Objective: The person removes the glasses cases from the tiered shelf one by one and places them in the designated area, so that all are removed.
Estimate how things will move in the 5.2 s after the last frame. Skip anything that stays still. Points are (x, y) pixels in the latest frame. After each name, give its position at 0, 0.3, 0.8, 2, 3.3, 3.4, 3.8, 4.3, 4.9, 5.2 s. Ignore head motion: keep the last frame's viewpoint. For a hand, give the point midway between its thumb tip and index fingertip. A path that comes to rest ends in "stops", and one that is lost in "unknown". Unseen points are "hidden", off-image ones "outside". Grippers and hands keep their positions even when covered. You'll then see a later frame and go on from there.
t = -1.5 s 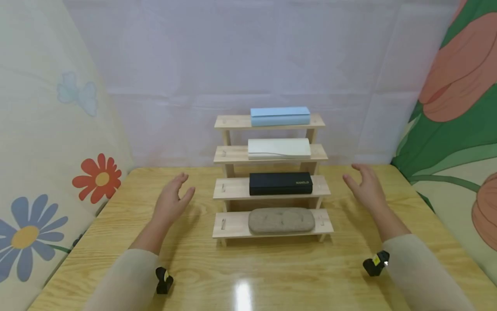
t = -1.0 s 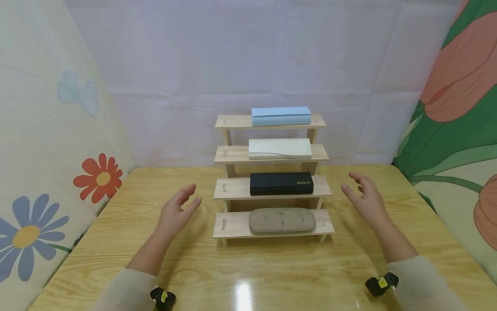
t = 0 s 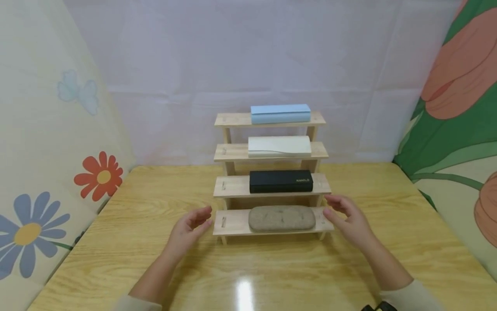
beige oval glasses case: (282, 218) (282, 218) (282, 218) (281, 217) (292, 211) (296, 210) (312, 202) (340, 191) (366, 192) (369, 196)
left hand: (197, 213) (200, 218) (204, 222) stops
right hand: (308, 202) (300, 210) (290, 214) (271, 217) (283, 211) (286, 209) (303, 203) (330, 192) (355, 191) (358, 196)

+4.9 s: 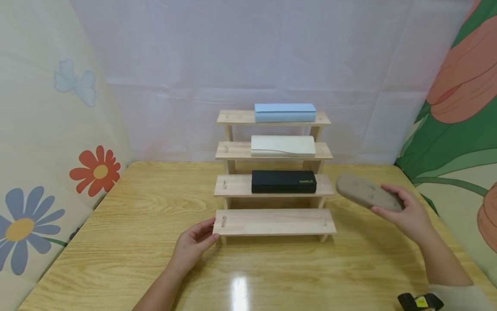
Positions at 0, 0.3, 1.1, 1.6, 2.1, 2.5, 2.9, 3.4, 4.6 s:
beige oval glasses case: (370, 194) (372, 198) (375, 208) (374, 207) (374, 204) (374, 201) (374, 199) hidden (375, 192)
right hand: (359, 194) (361, 199) (363, 207) (363, 207) (361, 205) (361, 202) (361, 199) unknown

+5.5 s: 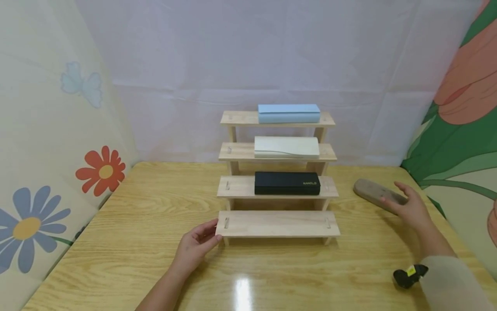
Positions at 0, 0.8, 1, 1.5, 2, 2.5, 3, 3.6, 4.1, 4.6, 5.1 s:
right hand: (370, 187) (359, 185) (354, 184) (343, 182) (330, 182) (315, 182) (303, 183) (291, 179) (284, 180) (280, 181) (277, 182)

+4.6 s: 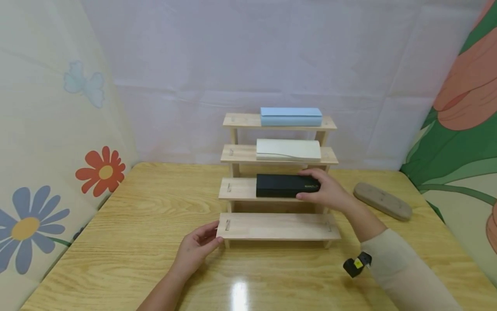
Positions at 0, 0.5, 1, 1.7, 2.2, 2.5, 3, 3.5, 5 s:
black rectangular glasses case: (289, 186) (289, 186) (289, 186) (294, 184) (302, 183) (309, 182) (320, 182) (334, 183) (374, 190)
right hand: (281, 183) (278, 184) (278, 184) (283, 183) (291, 183) (299, 182) (310, 183) (322, 183) (361, 191)

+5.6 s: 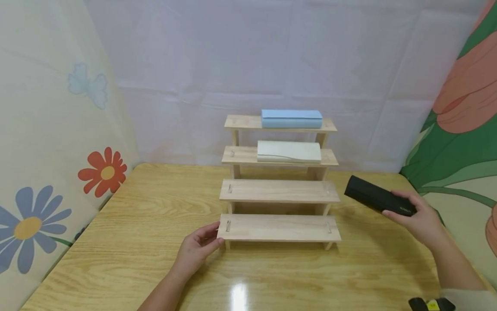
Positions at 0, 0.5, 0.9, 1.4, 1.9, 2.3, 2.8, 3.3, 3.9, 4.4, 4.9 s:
black rectangular glasses case: (381, 198) (378, 203) (377, 207) (377, 212) (378, 215) (378, 217) (378, 217) (378, 218) (379, 219) (382, 220) (383, 217)
right hand: (368, 198) (367, 204) (365, 208) (366, 214) (366, 215) (365, 218) (365, 219) (364, 221) (369, 224) (376, 225) (379, 222)

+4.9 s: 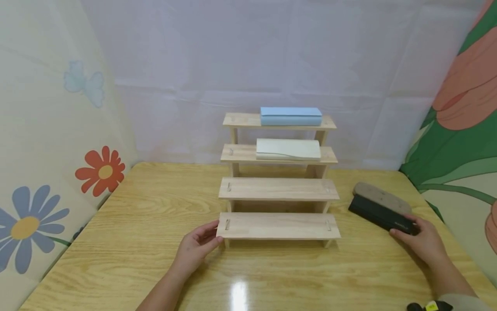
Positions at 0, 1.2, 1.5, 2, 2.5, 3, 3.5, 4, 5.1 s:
black rectangular glasses case: (383, 215) (383, 208) (382, 205) (380, 199) (379, 198) (374, 198) stops
right hand: (378, 219) (385, 210) (384, 207) (382, 202) (382, 201) (378, 195) (368, 185) (355, 174) (323, 154)

